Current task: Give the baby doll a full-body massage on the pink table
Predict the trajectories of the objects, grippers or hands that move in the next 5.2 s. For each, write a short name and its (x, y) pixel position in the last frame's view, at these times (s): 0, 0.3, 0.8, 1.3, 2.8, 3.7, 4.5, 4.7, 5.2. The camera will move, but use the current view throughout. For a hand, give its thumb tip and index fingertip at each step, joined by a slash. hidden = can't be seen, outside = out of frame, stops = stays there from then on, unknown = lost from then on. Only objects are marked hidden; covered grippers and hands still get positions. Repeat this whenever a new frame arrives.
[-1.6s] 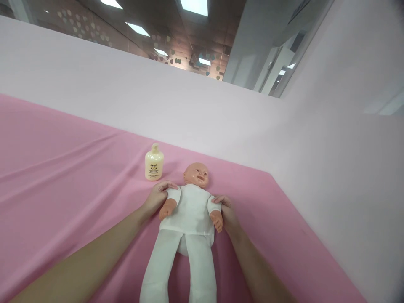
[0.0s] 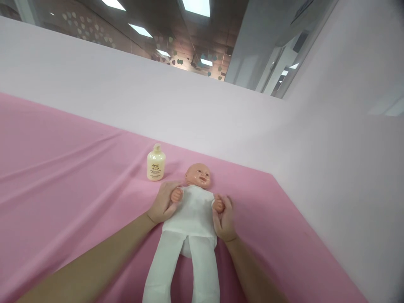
left hand: (177, 198)/(181, 185) (179, 196)/(184, 181) (176, 186)/(177, 173) (176, 185)/(174, 173) (177, 188)/(177, 176) (183, 200)/(185, 189) (177, 188)/(177, 174) (177, 188)/(177, 177) (181, 193)/(177, 175)
right hand: (215, 209)/(219, 195) (215, 208)/(217, 192) (220, 197)/(223, 181) (222, 196)/(224, 185) (218, 198)/(223, 183) (216, 206)/(221, 192) unknown

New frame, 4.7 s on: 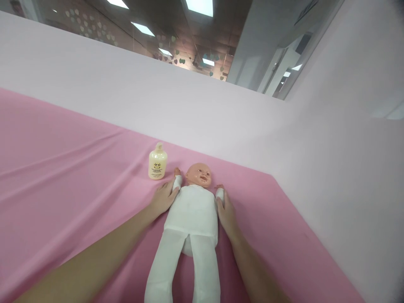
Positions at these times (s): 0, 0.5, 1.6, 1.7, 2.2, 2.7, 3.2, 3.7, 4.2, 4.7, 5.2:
left hand: (178, 187)/(178, 176) (181, 192)/(178, 174) (178, 187)/(180, 175) (177, 186)/(179, 177) (181, 188)/(180, 175) (184, 202)/(187, 196) (178, 187)/(177, 171) (178, 187)/(177, 178) (178, 187)/(175, 171) (185, 197)/(184, 184) (178, 188)/(183, 175)

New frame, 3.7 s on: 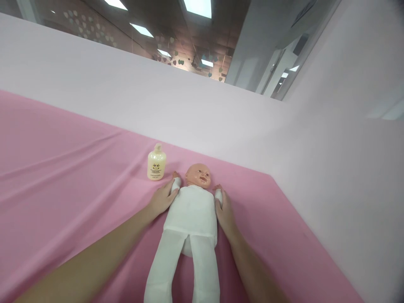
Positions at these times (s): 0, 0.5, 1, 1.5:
left hand: (177, 188)/(177, 179) (177, 188)/(174, 172) (184, 197)/(183, 185) (178, 189)/(182, 176)
right hand: (218, 199)/(218, 187) (222, 198)/(232, 187) (212, 209)/(215, 202) (219, 198)/(232, 186)

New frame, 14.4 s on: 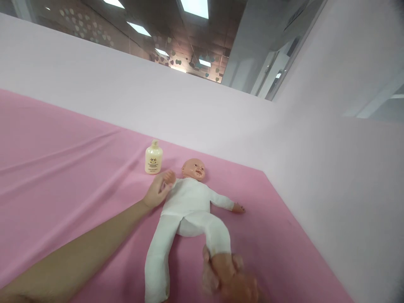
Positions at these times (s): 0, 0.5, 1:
left hand: (174, 183)/(175, 176) (168, 176)/(170, 172) (179, 201)/(187, 193)

